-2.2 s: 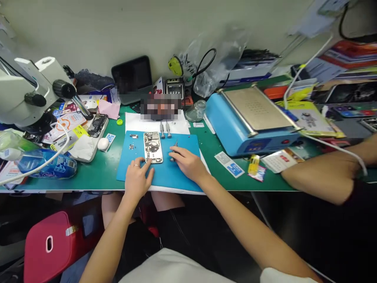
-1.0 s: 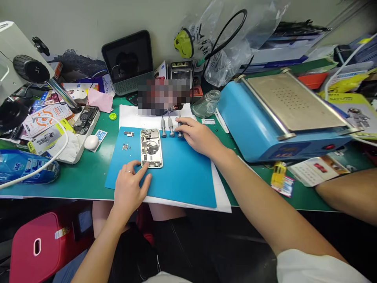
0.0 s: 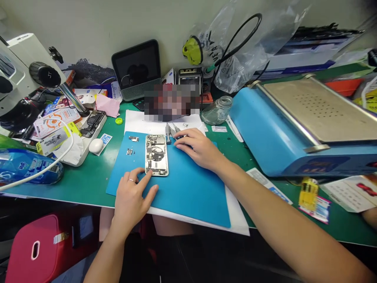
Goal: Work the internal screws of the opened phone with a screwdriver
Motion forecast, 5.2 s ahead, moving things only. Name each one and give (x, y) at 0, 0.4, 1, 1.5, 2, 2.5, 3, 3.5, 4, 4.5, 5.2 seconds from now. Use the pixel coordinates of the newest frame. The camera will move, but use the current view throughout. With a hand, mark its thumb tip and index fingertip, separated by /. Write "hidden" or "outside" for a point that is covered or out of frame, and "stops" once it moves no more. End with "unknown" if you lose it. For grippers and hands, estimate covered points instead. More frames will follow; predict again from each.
grey precision screwdriver: (174, 134) (186, 149) (188, 155) (182, 151) (179, 143) (149, 155) (143, 158) (178, 138) (168, 135) stops
left hand: (156, 186)/(152, 172) (155, 186)/(152, 172) (155, 186)/(152, 172) (155, 186)/(152, 173) (156, 187)/(153, 173) (155, 186)/(153, 174) (148, 186)/(148, 184) (160, 163)/(157, 150) (161, 161)/(161, 150) (162, 159)/(162, 152) (162, 156)/(162, 153)
right hand: (178, 145)/(174, 148) (181, 150)/(178, 153) (198, 138)/(193, 148) (193, 136)/(182, 141) (175, 149)/(178, 127) (150, 158)/(145, 147) (143, 159)/(142, 149) (180, 141)/(191, 123) (173, 138)/(179, 125) stops

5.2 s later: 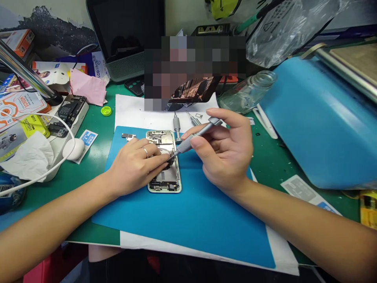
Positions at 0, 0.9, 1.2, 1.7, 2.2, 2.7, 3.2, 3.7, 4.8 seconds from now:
left hand: (168, 163)/(168, 157) (167, 163)/(164, 162) stops

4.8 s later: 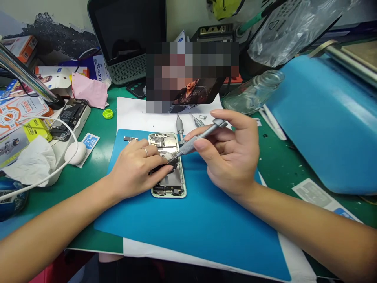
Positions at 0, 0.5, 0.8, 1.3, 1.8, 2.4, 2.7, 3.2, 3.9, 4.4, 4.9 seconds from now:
grey precision screwdriver: (197, 140) (200, 145) (185, 181) (171, 191) (168, 190) (163, 196) (164, 196) (161, 199) stops
left hand: (172, 167)/(166, 165) (152, 167)/(140, 174) (151, 190)/(135, 193) stops
right hand: (193, 143)/(210, 118) (193, 148)/(214, 118) (180, 186)/(198, 164) (169, 197)/(175, 182) (168, 197)/(170, 184) (167, 202)/(167, 187) (170, 201)/(160, 196) (169, 204)/(156, 202) (176, 209)/(155, 201) (176, 205)/(160, 202) (172, 201)/(159, 201)

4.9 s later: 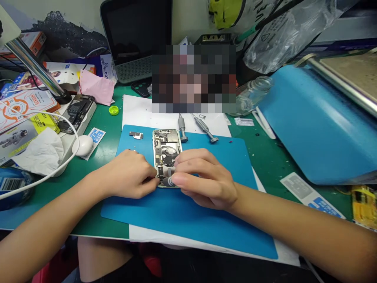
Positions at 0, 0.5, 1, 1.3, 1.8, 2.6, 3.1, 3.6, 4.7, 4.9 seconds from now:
right hand: (180, 183)/(169, 183) (179, 185)/(168, 186) (174, 186)/(169, 186) (179, 184)/(168, 179) (175, 184)/(166, 183) (177, 196)/(165, 196) (175, 191)/(167, 188) (172, 189)/(166, 186) (169, 185)/(166, 179) (170, 186)/(166, 180)

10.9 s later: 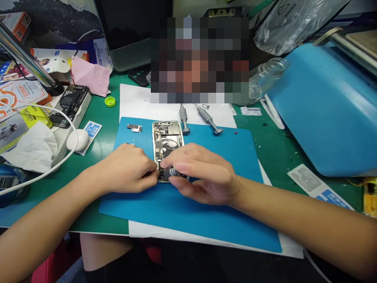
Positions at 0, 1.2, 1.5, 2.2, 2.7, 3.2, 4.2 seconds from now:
grey precision screwdriver: (173, 171) (172, 171) (173, 172) (179, 161) (189, 152) (191, 147) (189, 150)
left hand: (155, 172)/(136, 178) (154, 172)/(137, 178) (154, 172)/(138, 178) (159, 173)/(144, 178) (163, 171)/(155, 173) (154, 167)/(145, 171) (147, 150)/(135, 156)
right hand: (174, 178)/(170, 172) (175, 179)/(169, 166) (176, 177)/(171, 165) (177, 171)/(189, 146) (180, 163)/(207, 129) (183, 159)/(209, 127) (181, 161)/(206, 129)

